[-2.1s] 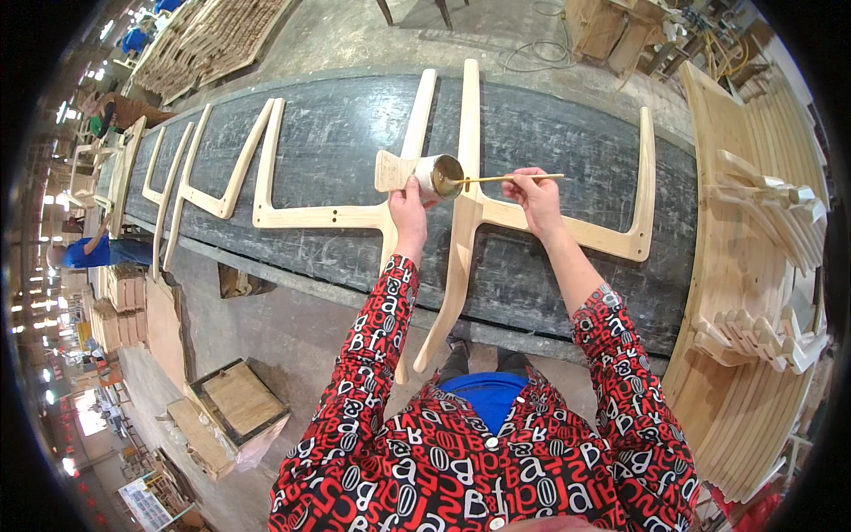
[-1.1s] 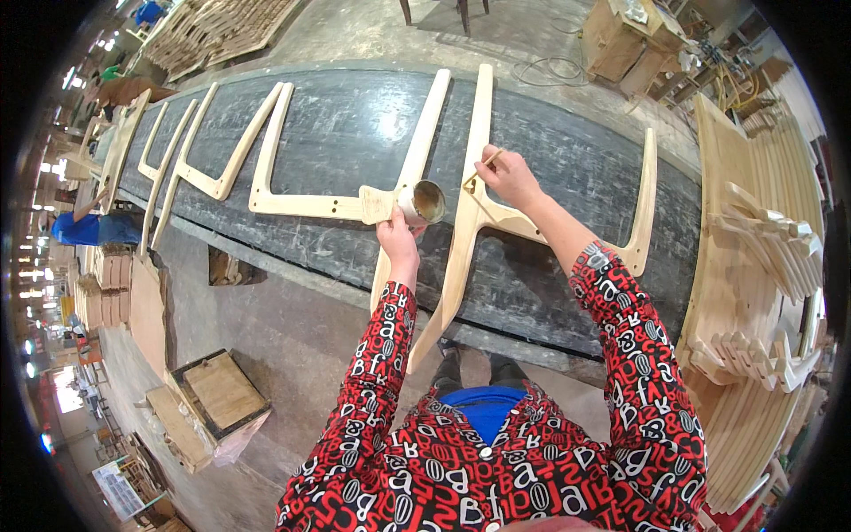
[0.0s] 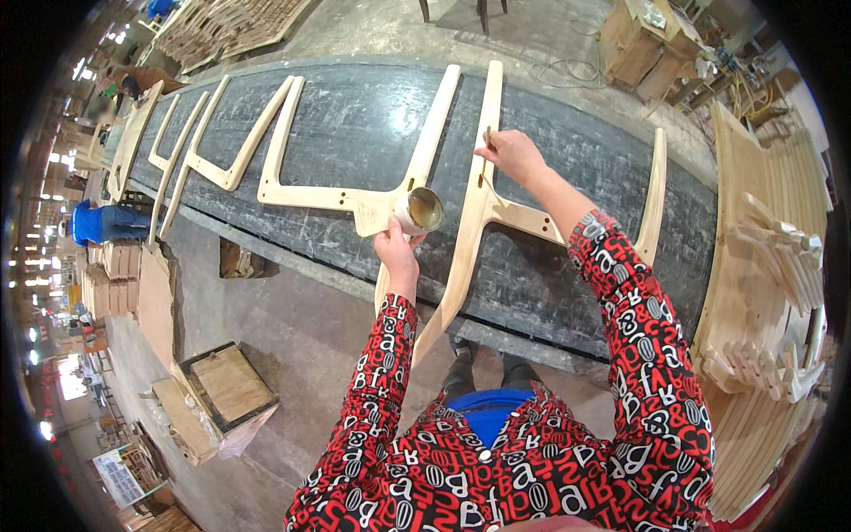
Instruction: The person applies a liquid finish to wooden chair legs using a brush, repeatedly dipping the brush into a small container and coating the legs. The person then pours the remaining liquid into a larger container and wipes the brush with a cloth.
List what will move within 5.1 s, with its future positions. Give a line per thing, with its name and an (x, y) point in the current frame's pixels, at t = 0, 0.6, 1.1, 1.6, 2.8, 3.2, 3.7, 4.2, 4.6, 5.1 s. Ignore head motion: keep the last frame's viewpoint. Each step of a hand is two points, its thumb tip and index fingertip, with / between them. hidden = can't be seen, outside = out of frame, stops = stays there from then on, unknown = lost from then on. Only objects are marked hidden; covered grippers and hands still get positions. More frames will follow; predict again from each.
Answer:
small glue cup with wooden base: (407, 210) (417, 191) (456, 174) (458, 173) (425, 203) (420, 208) (419, 198) (466, 175) (472, 172) (491, 170)
thin wooden brush stick: (485, 154) (500, 164) (524, 184) (534, 186) (521, 171) (503, 170) (519, 164) (547, 187) (549, 195) (558, 198)
left hand: (392, 215)/(396, 207) (408, 190)/(409, 184) (438, 171)/(440, 167) (443, 170)/(447, 165) (411, 204)/(414, 199) (408, 208)/(411, 203) (405, 197)/(406, 192) (452, 172)/(454, 166) (458, 168)/(462, 165) (475, 164)/(480, 162)
right hand: (478, 152)/(490, 149) (502, 161)/(505, 163) (531, 171)/(529, 179) (547, 178)/(545, 184) (518, 166)/(528, 168) (502, 170)/(510, 170) (520, 166)/(519, 168) (549, 182)/(544, 188) (568, 192)/(564, 195) (579, 193)/(572, 202)

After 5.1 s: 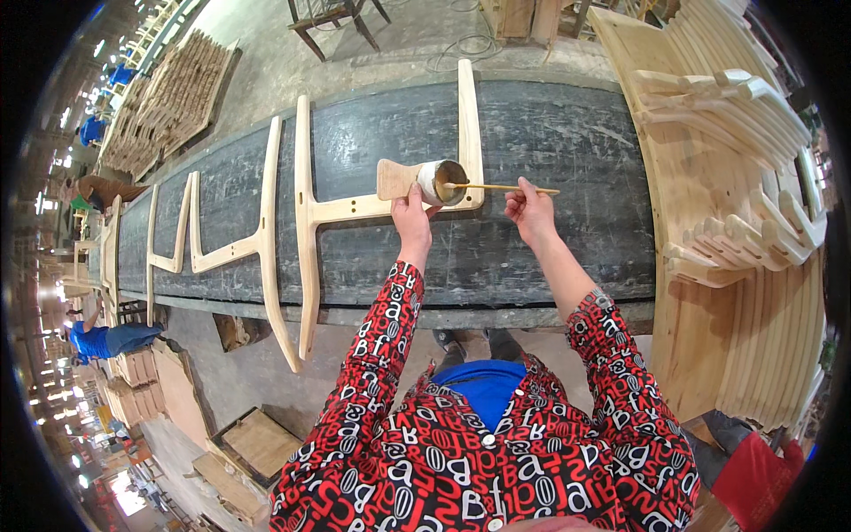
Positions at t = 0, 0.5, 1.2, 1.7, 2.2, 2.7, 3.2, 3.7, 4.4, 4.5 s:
small glue cup with wooden base: (429, 182) (401, 208) (390, 223) (385, 228) (385, 225) (365, 234) (338, 276) (365, 258) (354, 268) (354, 266)
thin wooden brush stick: (503, 188) (484, 180) (474, 165) (455, 161) (482, 168) (565, 158) (638, 155) (695, 156) (664, 356) (661, 359)
h-shaped wooden chair side frame: hidden hidden hidden hidden hidden hidden (715, 134) (672, 111) (564, 168) (559, 176)
left hand: (412, 182)/(417, 178) (386, 211)/(386, 204) (375, 228)/(376, 220) (372, 233)/(372, 224) (368, 229)/(369, 221) (357, 240)/(361, 236) (328, 281)/(329, 271) (345, 268)/(349, 258) stops
right hand: (521, 176)/(518, 187) (482, 175)/(492, 178) (469, 160)/(478, 161) (449, 163)/(456, 159) (481, 171)/(476, 172) outside (768, 95)/(758, 91) (691, 84)/(688, 87) (660, 327)/(659, 296) (656, 328)/(656, 298)

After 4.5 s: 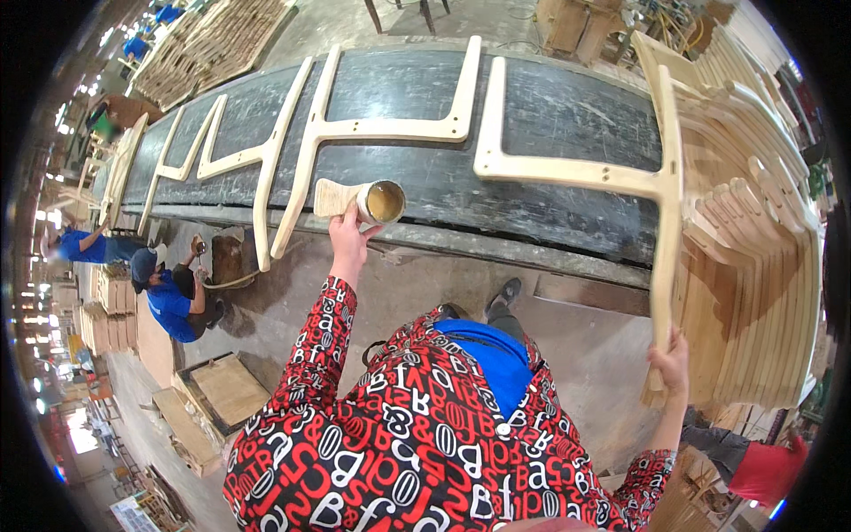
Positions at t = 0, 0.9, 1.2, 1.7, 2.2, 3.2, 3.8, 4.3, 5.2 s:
small glue cup with wooden base: (368, 201) (398, 161) (414, 160) (419, 154) (423, 154) (388, 210) (385, 216) (387, 216) (395, 215)
thin wooden brush stick: (650, 376) (491, 154) (502, 166) (517, 163) (504, 176) (488, 196) (495, 184) (483, 173) (479, 180)
h-shaped wooden chair side frame: (596, 174) (564, 227) stops
left hand: (353, 202)/(359, 196) (380, 160)/(384, 155) (395, 158)/(401, 157) (402, 154)/(403, 148) (404, 155)/(408, 147) (373, 210)/(378, 204) (371, 218)/(375, 212) (373, 218)/(377, 211) (378, 215)/(382, 210)
right hand: (654, 346)/(659, 318) (492, 150)/(484, 156) (514, 157)/(504, 162) (535, 157)/(522, 161) (527, 166)/(517, 174) (491, 188)/(496, 196) (494, 180)/(502, 186) (478, 169)/(488, 173) (481, 182)/(486, 180)

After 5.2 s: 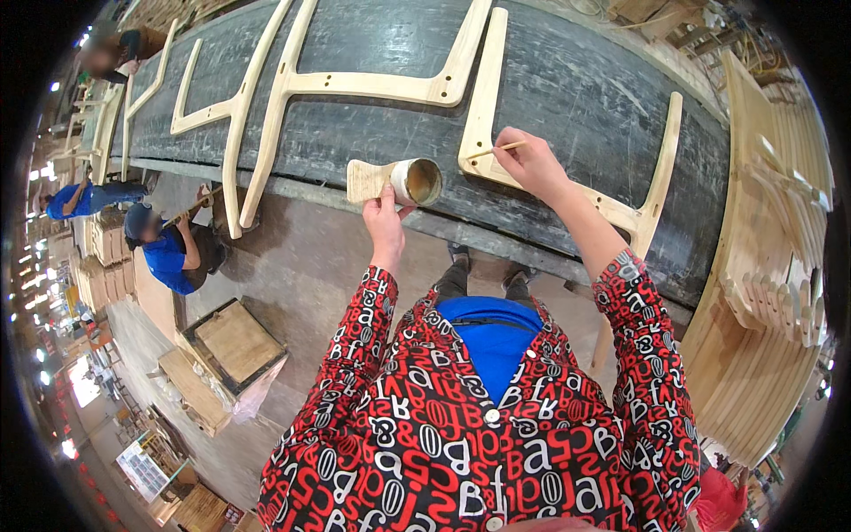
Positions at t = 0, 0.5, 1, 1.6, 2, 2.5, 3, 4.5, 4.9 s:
small glue cup with wooden base: (403, 182) (405, 185) (409, 184) (407, 176) (397, 151) (428, 134) (439, 127) (462, 118) (429, 138)
thin wooden brush stick: (495, 149) (541, 152) (534, 163) (481, 156) (491, 138) (512, 148) (527, 148) (536, 144) (540, 130)
left hand: (384, 183)/(390, 177) (388, 187)/(395, 179) (391, 185)/(395, 177) (392, 179)/(397, 171) (383, 152)/(386, 148) (410, 132)/(414, 125) (422, 126)/(424, 116) (444, 118)/(450, 115) (415, 137)/(419, 130)
right hand: (497, 151)/(502, 148) (559, 145)/(559, 149) (547, 154)/(548, 159) (482, 156)/(484, 155) (503, 130)/(501, 134) (529, 137)/(523, 144) (544, 144)/(540, 143) (560, 143)/(552, 145) (549, 120)/(551, 132)

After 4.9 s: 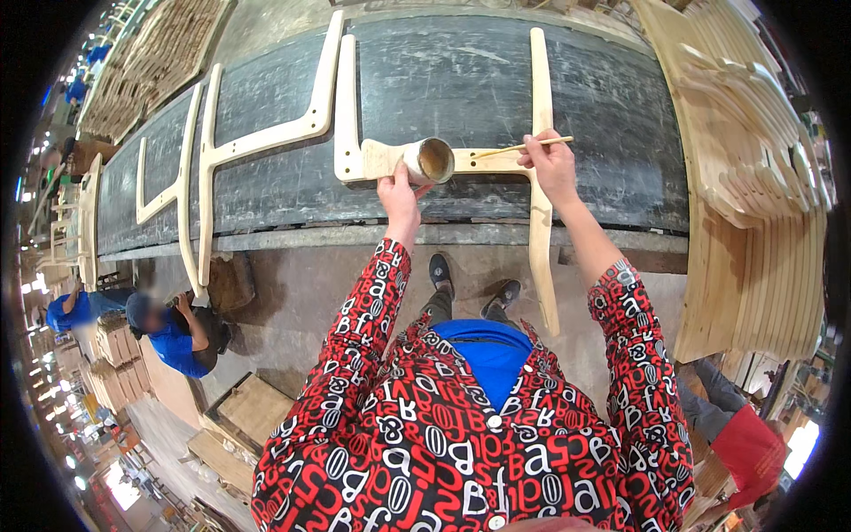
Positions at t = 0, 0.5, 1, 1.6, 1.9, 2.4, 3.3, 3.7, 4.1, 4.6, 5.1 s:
small glue cup with wooden base: (416, 161) (396, 184) (393, 189) (373, 178) (392, 161) (378, 122) (405, 112) (401, 136) (413, 136) (382, 148) (353, 181)
thin wooden brush stick: (521, 146) (500, 144) (484, 140) (489, 133) (482, 141) (497, 132) (497, 141) (500, 143) (501, 146) (495, 121) (467, 127)
left hand: (402, 161)/(406, 154) (380, 187)/(383, 179) (377, 193)/(379, 184) (358, 183)/(360, 176) (373, 162)/(373, 154) (356, 128)/(353, 114) (381, 115)/(388, 110) (382, 136)/(388, 129) (395, 136)/(405, 133) (364, 150)/(369, 144) (337, 186)/(339, 177)
right hand: (529, 135)/(533, 147) (496, 138)/(507, 144) (480, 136)/(491, 135) (500, 134)/(493, 133) (498, 133)/(493, 135) (515, 134)/(505, 132) (521, 136)/(511, 141) (521, 140)/(516, 140) (525, 138)/(522, 147) (505, 110)/(507, 118) (466, 122)/(476, 124)

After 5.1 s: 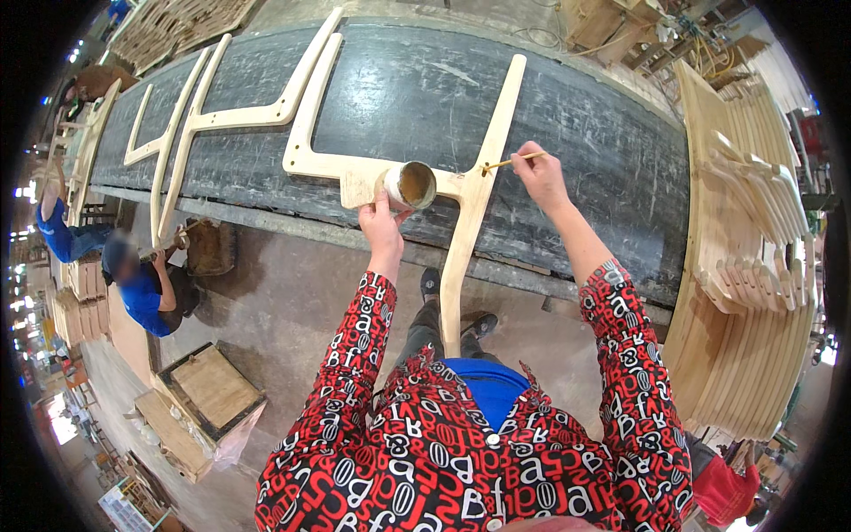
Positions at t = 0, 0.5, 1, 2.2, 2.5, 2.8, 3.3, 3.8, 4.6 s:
small glue cup with wooden base: (396, 186) (375, 206) (365, 221) (382, 252) (372, 251) (356, 264) (317, 299) (302, 295) (259, 336)
thin wooden brush stick: (513, 160) (494, 162) (515, 157) (533, 163) (527, 165) (501, 156) (451, 169) (468, 168) (307, 276)
left hand: (381, 188)/(383, 179) (362, 208)/(366, 202) (348, 222)/(348, 216) (366, 262)/(364, 252) (357, 262)/(354, 253) (343, 272)/(341, 262) (306, 310)/(302, 300) (287, 309)/(285, 298) (248, 343)/(250, 332)
right hand: (513, 155)/(521, 159) (495, 155)/(511, 158) (519, 156)/(518, 155) (547, 155)/(549, 161) (542, 156)/(542, 163) (504, 147)/(509, 152) (441, 158)/(453, 155) (470, 164)/(466, 166) (319, 252)/(326, 256)

